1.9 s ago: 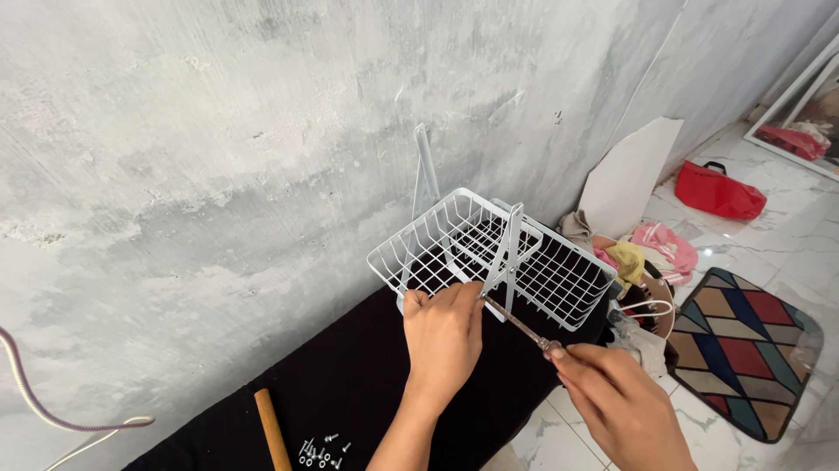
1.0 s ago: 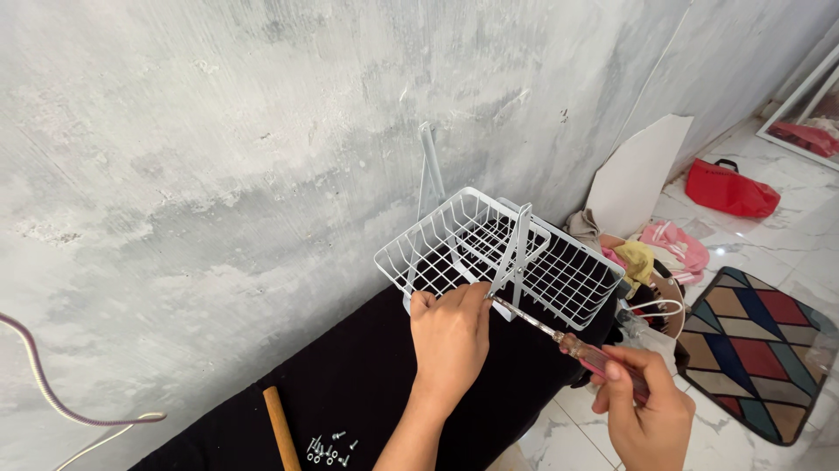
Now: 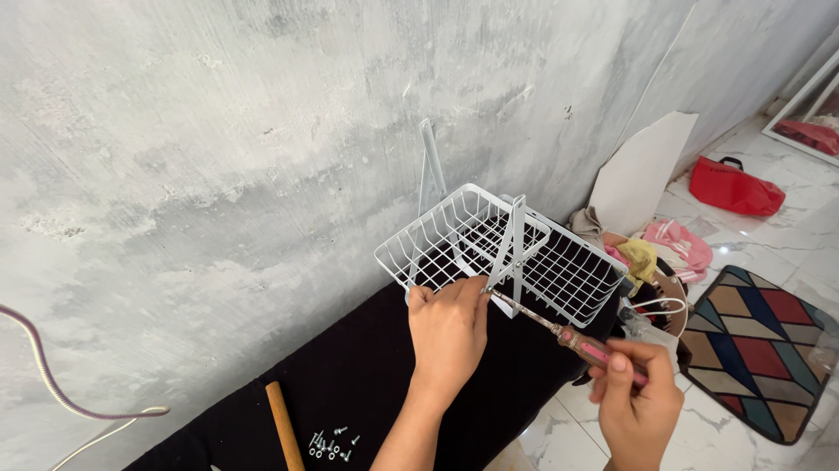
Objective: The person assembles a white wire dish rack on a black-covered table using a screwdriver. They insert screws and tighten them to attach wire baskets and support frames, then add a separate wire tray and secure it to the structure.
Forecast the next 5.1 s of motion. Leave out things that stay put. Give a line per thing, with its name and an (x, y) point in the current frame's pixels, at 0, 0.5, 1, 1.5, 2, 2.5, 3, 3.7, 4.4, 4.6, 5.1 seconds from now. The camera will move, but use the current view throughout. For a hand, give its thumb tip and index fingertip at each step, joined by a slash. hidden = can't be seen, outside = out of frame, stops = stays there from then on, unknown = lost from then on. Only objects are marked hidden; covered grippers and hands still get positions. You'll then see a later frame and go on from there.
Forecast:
right hand: (615, 349)/(613, 346) (604, 359)/(627, 338) (593, 365)/(618, 344) (588, 371)/(594, 358) (587, 375)/(589, 363) (587, 371)/(604, 360) (595, 371)/(598, 364) (597, 373)/(603, 362) (611, 362)/(616, 336) (609, 355)/(610, 344) (617, 357)/(618, 349)

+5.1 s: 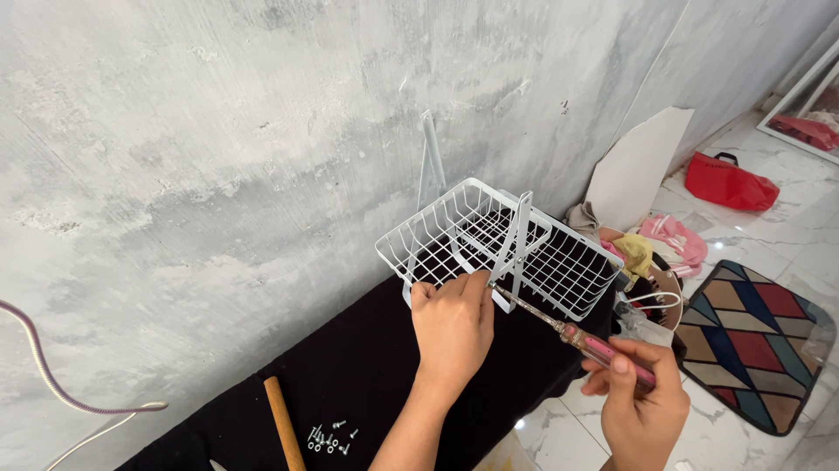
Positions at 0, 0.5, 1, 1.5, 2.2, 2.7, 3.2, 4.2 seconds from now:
pink-handled screwdriver: (573, 335) (572, 335) (574, 335) (574, 335) (568, 334) (573, 334) (558, 309) (548, 332)
small silver screw: (492, 285) (492, 284) (492, 285) (492, 285) (489, 284) (494, 285) (495, 287) (520, 321)
right hand: (616, 352)/(617, 344) (617, 353)/(614, 341) (617, 355)/(622, 339) (615, 354)/(624, 331) (612, 351)/(605, 340) (601, 365)/(633, 352) (533, 300)/(534, 294) (519, 322)/(525, 317)

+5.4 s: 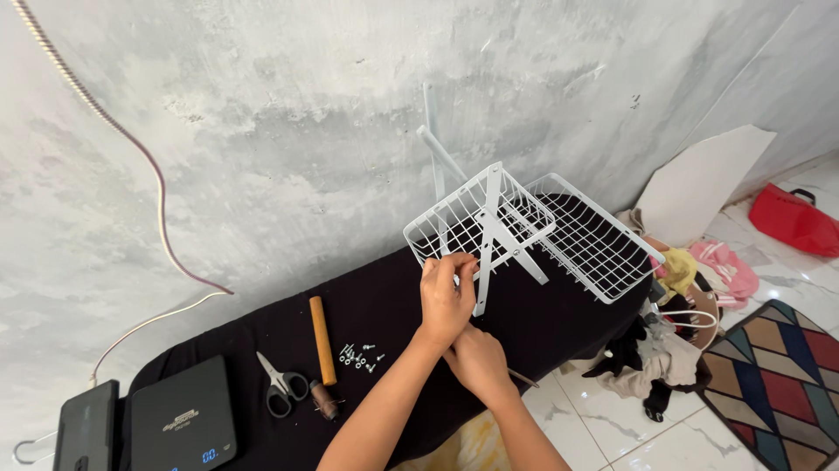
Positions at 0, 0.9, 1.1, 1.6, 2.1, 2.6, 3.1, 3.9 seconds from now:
pink-handled screwdriver: (519, 377) (538, 261) (536, 258) (538, 259) (539, 267) (623, 290) (626, 290) (604, 291)
white wire basket with support frames: (477, 224) (498, 207) (498, 210) (499, 214) (505, 210) (507, 204) stops
left hand: (473, 261)/(471, 259) (501, 239)/(500, 238) (472, 239)/(471, 238) (393, 343)/(392, 334) (540, 251)/(528, 230) (532, 243)/(530, 232) (536, 241)/(539, 222) (537, 242)/(538, 228)
right hand: (441, 343)/(452, 338) (499, 264)/(550, 217) (498, 263)/(543, 217) (498, 265)/(544, 220) (510, 263)/(552, 219) (616, 265)/(606, 267) (683, 311)/(656, 292) (620, 313)/(629, 295)

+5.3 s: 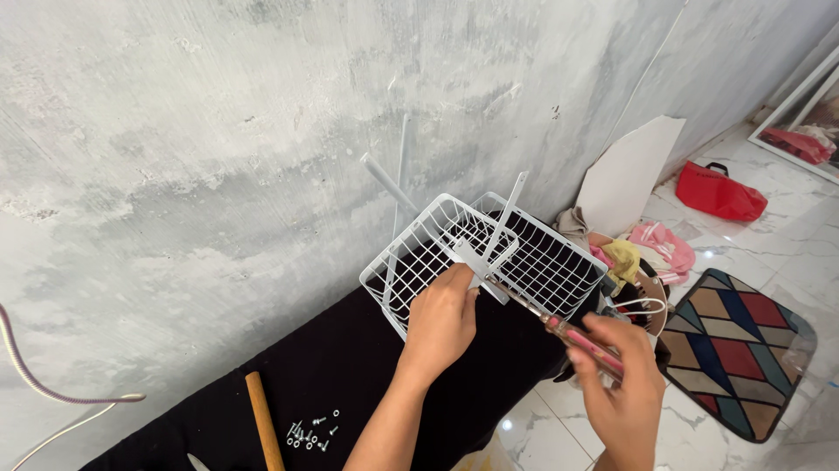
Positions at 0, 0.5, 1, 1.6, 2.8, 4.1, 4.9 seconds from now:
left hand: (475, 295)/(479, 274) (472, 293)/(476, 273) (470, 290)/(473, 267) (470, 287)/(472, 271) (468, 278)/(468, 270) stops
right hand: (581, 348)/(591, 326) (583, 347)/(590, 325) (577, 353)/(591, 330) (587, 340)/(589, 326) (563, 357)/(568, 347) (580, 335)/(581, 325) (564, 345)/(577, 330)

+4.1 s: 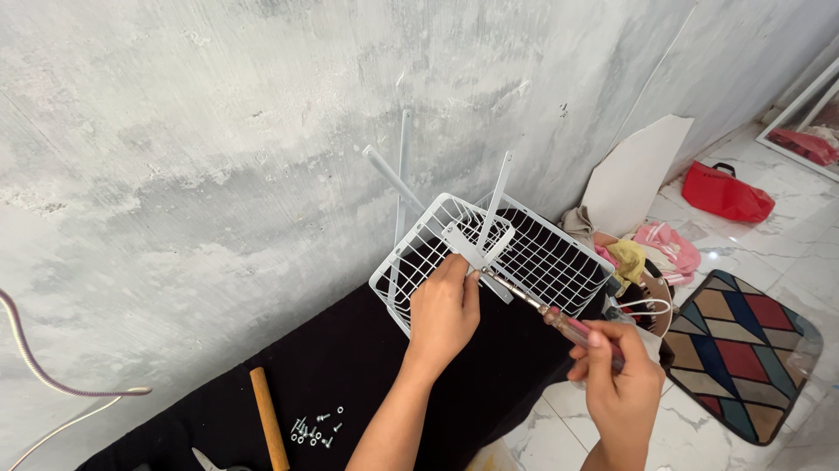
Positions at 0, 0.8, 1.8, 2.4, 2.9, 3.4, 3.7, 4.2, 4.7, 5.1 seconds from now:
pink-handled screwdriver: (556, 318) (556, 318) (561, 329) (483, 346) stops
right hand: (588, 334)/(589, 323) (572, 343)/(586, 328) (579, 358)/(582, 351) (488, 325)/(496, 313) (484, 275)/(494, 268) stops

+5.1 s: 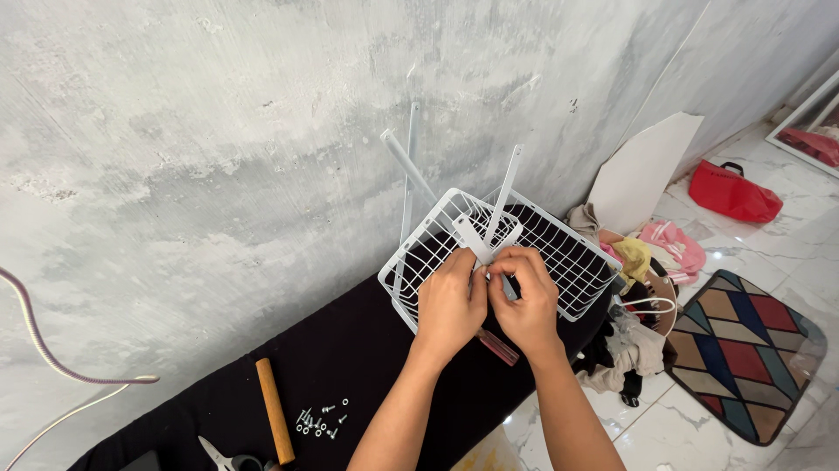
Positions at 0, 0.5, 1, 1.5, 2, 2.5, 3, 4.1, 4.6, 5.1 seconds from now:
white wire basket with support frames: (447, 251) (449, 252) (456, 255) (481, 279) (474, 280) (473, 290) (477, 297) (465, 293) stops
small silver screw: (485, 270) (487, 269) (511, 275) (521, 286) (523, 290) (534, 304) (533, 313) hidden hidden hidden
left hand: (481, 271)/(482, 255) (482, 271)/(485, 255) (489, 269)/(483, 261) (495, 270)/(495, 262) (509, 279)/(502, 282) (527, 307)/(515, 309) (475, 297)/(464, 283) (390, 315)/(389, 302) (330, 391)/(321, 394) (313, 425)/(330, 393)
right hand: (493, 272)/(496, 264) (491, 271)/(496, 261) (510, 279)/(512, 273) (523, 288)/(525, 284) (526, 294)/(527, 292) (533, 308)/(534, 304) (536, 316)/(538, 314) (423, 374)/(424, 368) (383, 394)/(380, 385) (348, 430)/(344, 412)

